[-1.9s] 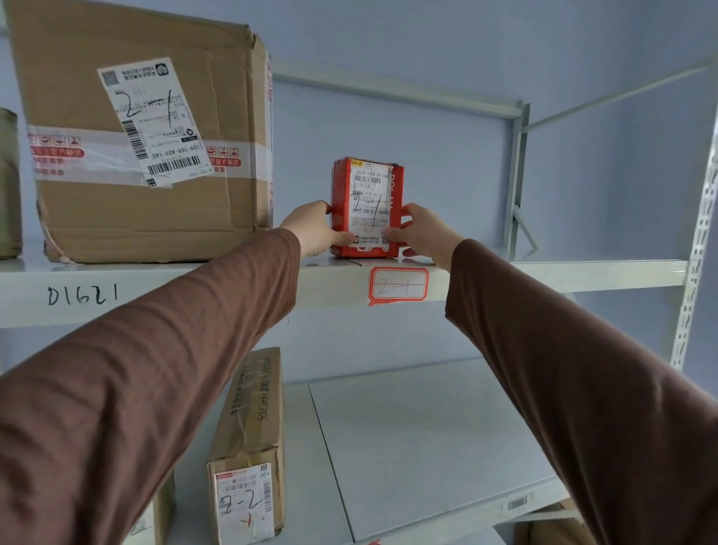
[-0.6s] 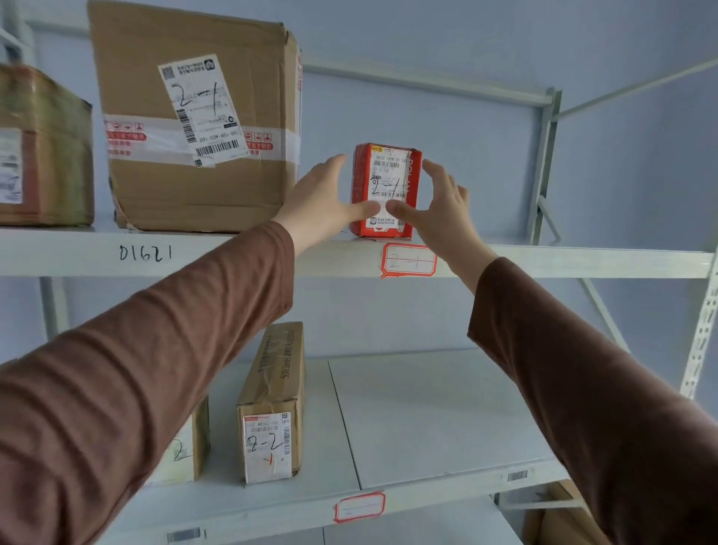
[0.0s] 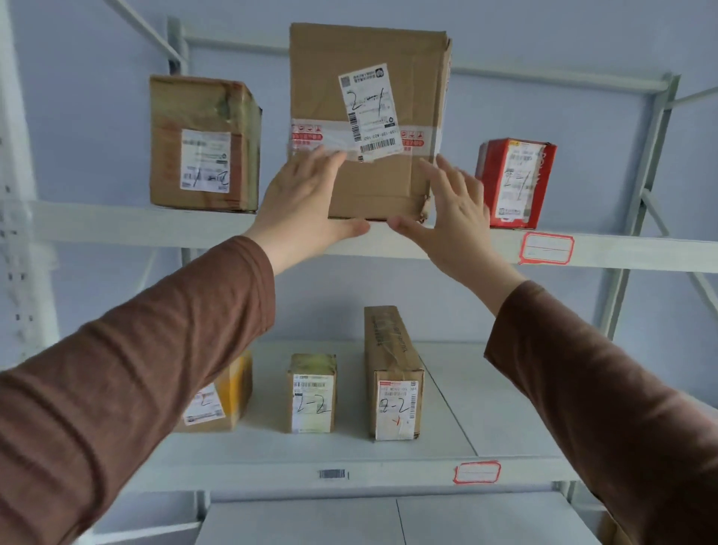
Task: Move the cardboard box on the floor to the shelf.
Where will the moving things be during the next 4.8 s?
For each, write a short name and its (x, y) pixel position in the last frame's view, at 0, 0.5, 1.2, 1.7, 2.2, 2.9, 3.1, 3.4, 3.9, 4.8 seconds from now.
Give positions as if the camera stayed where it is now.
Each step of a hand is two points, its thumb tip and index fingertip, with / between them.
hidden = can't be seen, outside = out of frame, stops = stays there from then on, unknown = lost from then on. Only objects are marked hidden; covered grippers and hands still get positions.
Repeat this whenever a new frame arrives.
worn brown box with yellowish tape: (204, 144) (204, 144) (204, 144) (204, 144) (224, 145) (236, 149) (228, 154) stops
left hand: (370, 222)/(341, 146) (229, 222)/(204, 149) (143, 212)/(121, 149) (171, 180)/(140, 135) (183, 190)/(156, 138) (186, 188)/(152, 136) (184, 174)/(143, 107) (222, 170)/(188, 99) (318, 188)/(284, 125) (323, 195)/(291, 145)
right hand: (391, 213)/(422, 157) (268, 214)/(301, 169) (179, 201)/(224, 160) (221, 182)/(266, 150) (232, 190)/(253, 164) (238, 193)/(256, 160) (229, 171)/(252, 138) (238, 163)/(259, 123) (368, 181)/(395, 135) (403, 203)/(437, 160)

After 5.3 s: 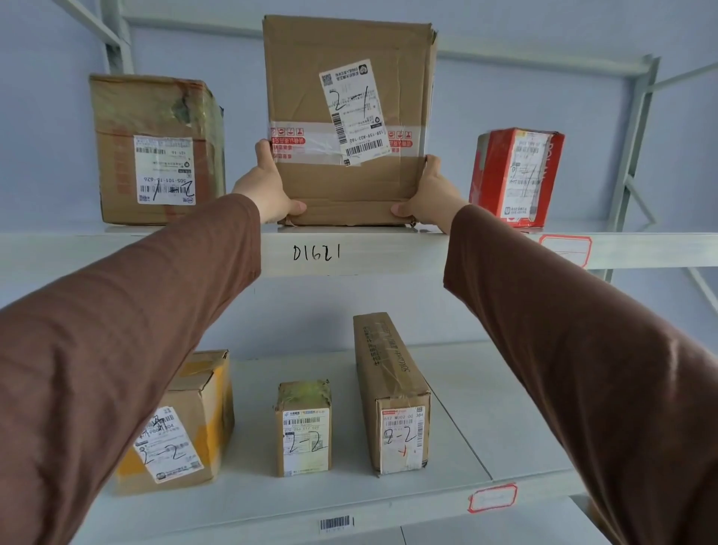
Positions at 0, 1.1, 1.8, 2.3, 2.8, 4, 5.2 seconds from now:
small red box: (518, 179) (518, 179) (514, 178) (504, 180) (508, 181) (559, 223) hidden
left hand: (304, 203)/(261, 144) (520, 195)/(480, 114) (502, 212)/(479, 158) (487, 218)/(469, 171) (499, 209)/(466, 160) (408, 408)/(366, 333) (153, 471)/(112, 408)
right hand: (394, 210)/(428, 159) (543, 189)/(591, 135) (526, 204)/(529, 181) (514, 206)/(519, 185) (519, 202)/(531, 180) (437, 394)/(443, 336) (182, 450)/(221, 400)

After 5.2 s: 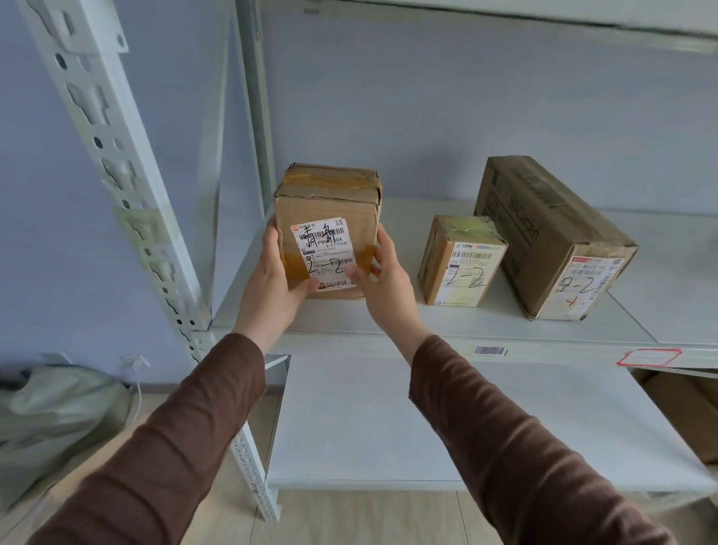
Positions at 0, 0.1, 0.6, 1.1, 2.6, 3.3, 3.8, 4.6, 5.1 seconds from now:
cardboard box with orange tape: (329, 233) (326, 231) (321, 217) (318, 219) (318, 219) (318, 219) (318, 219) (318, 219) hidden
small box with yellow-green tape: (462, 261) (462, 261) (462, 261) (462, 261) (451, 240) stops
long narrow cardboard box: (552, 239) (552, 239) (552, 239) (552, 239) (552, 239) (552, 239) (553, 231) (543, 224) (543, 224)
left hand: (319, 280)/(278, 213) (315, 277)/(279, 215) (309, 262)/(279, 208) (349, 275)/(296, 209) (457, 275)/(425, 220) (567, 304)/(539, 244) (552, 287)/(532, 238) (566, 282)/(527, 230) outside
right hand: (348, 265)/(380, 223) (350, 262)/(376, 222) (349, 247)/(367, 210) (380, 260)/(408, 218) (472, 271)/(500, 234) (602, 296)/(634, 260) (590, 278)/(594, 248) (591, 274)/(608, 249) outside

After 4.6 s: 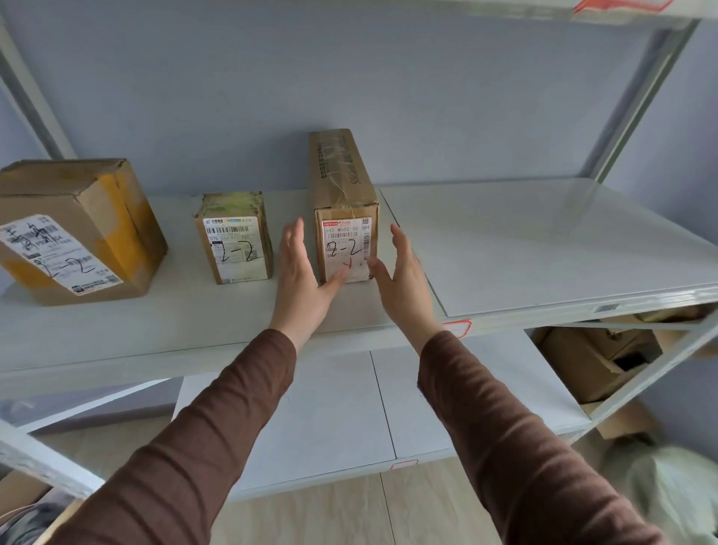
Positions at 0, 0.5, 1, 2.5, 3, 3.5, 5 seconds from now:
left hand: (346, 269)/(299, 219) (489, 359)/(484, 293) outside unknown
right hand: (371, 257)/(393, 228) (533, 374)/(580, 336) outside unknown

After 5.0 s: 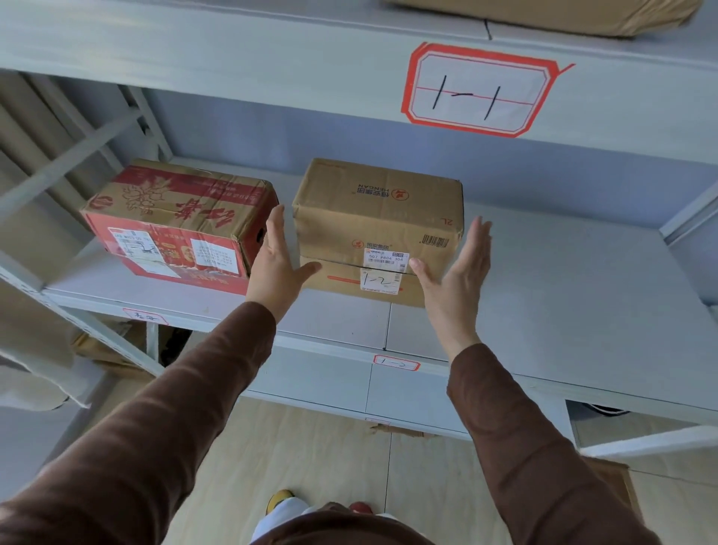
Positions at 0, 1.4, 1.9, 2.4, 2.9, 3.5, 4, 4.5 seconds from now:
red printed carton: (182, 227) (238, 225) (249, 222) (264, 230) stops
cardboard box with green-and-white tape: (550, 13) (550, 13) (550, 13) (550, 13) (550, 13) outside outside outside
left hand: (318, 265)/(281, 207) (143, 229)/(115, 204) (145, 223)/(97, 188) (175, 224)/(102, 125) unknown
right hand: (415, 258)/(479, 222) (238, 247)/(261, 211) (232, 240)/(268, 203) (183, 217)/(212, 158) unknown

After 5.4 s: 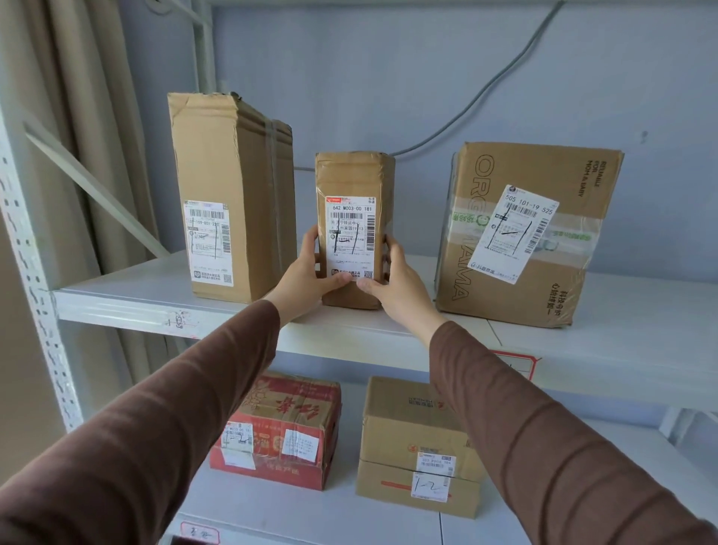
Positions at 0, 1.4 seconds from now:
left hand: (349, 277)/(325, 227) (217, 262)/(201, 228)
right hand: (356, 281)/(384, 234) (234, 269)/(270, 222)

